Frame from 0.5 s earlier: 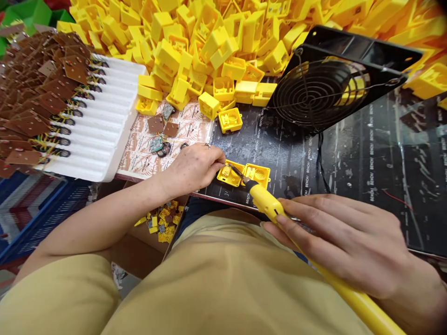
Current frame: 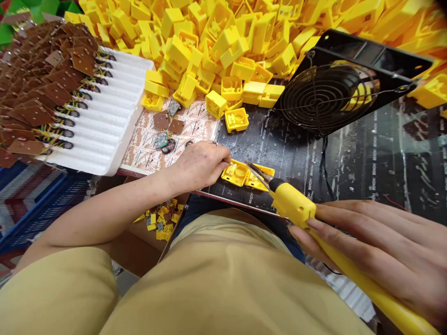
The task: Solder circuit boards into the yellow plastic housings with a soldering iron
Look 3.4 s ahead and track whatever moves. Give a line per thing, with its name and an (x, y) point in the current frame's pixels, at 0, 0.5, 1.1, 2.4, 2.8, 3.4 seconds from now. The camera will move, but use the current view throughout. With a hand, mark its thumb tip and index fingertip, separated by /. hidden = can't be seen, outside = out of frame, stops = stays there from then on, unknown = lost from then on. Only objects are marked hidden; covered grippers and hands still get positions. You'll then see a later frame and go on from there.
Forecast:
yellow soldering iron: (300, 208) (320, 188) (317, 203) (311, 212) (307, 189) (304, 163)
left hand: (224, 163)/(223, 164) (225, 164)/(225, 164) (224, 169)/(224, 170) (220, 170)/(220, 175) (222, 172)/(227, 170) (167, 151)/(172, 144)
right hand: (299, 231)/(309, 229) (312, 202)/(349, 177) (307, 223)/(322, 220) (310, 234)/(317, 228) unknown

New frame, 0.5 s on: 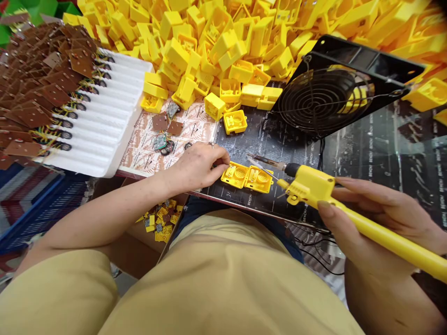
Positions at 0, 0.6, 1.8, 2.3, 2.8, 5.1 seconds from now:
yellow soldering iron: (318, 191) (315, 206) (309, 214) (305, 191) (301, 166) hidden
yellow plastic housing: (259, 180) (259, 180) (259, 180) (259, 180) (259, 180) (246, 173)
left hand: (224, 166)/(224, 166) (223, 171)/(223, 172) (219, 172)/(219, 177) (221, 174)/(225, 172) (166, 153)/(171, 146) (227, 168)/(226, 172)
right hand: (310, 204)/(345, 180) (305, 225)/(320, 222) (308, 236)/(315, 230) unknown

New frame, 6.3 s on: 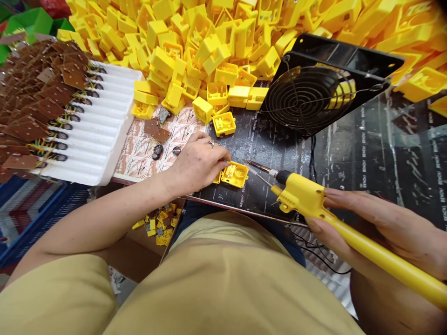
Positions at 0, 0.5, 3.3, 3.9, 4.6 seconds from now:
yellow soldering iron: hidden hidden (328, 166) (277, 162) hidden
yellow plastic housing: (235, 174) (235, 174) (237, 173) (247, 184) hidden
yellow plastic housing: (223, 124) (223, 124) (223, 124) (212, 176) (224, 180)
left hand: (225, 161)/(224, 164) (220, 160)/(220, 166) (224, 154)/(226, 131) (207, 191)/(226, 157) (165, 137)/(160, 132)

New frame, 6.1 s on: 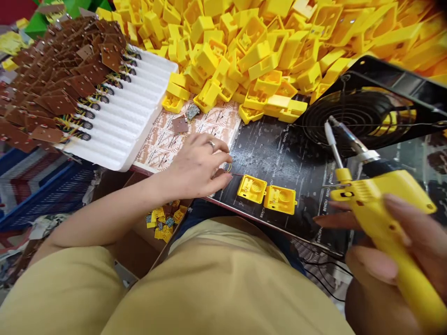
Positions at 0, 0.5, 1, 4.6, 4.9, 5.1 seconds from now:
yellow soldering iron: hidden hidden (347, 235) (385, 210) (337, 192) (318, 184)
yellow plastic housing: (252, 189) (252, 189) (254, 188) (253, 188) (251, 190) (213, 199)
left hand: (230, 173)/(228, 164) (234, 174)/(230, 178) (236, 189)/(234, 192) (243, 175)/(246, 169) (243, 200)/(253, 180) (205, 210)/(222, 188)

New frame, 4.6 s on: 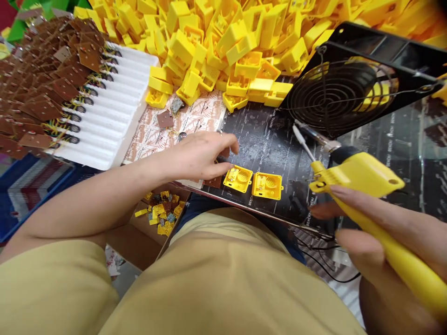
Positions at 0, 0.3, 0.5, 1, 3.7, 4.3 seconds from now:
yellow soldering iron: (355, 186) (315, 173) (299, 168) (292, 165) hidden (312, 219)
yellow plastic housing: (267, 186) (267, 186) (265, 186) (255, 183) (248, 181) (248, 182)
yellow plastic housing: (238, 178) (236, 180) (196, 191) hidden hidden hidden
brown circuit board: (165, 120) (165, 120) (165, 120) (166, 123) (206, 123) (206, 123)
left hand: (226, 165)/(231, 159) (229, 190)/(238, 169) (189, 202)/(206, 180) (169, 122)/(166, 120) (236, 168)/(233, 173) (237, 169)/(232, 174)

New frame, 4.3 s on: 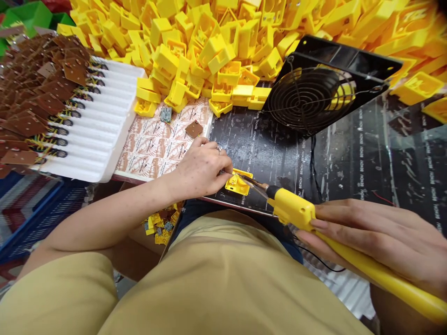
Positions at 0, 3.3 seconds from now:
yellow soldering iron: (297, 211) (250, 119)
yellow plastic housing: (221, 107) (234, 150)
left hand: (227, 170)/(223, 176) (194, 148)/(196, 148)
right hand: (282, 234)/(290, 221) (233, 163)/(235, 145)

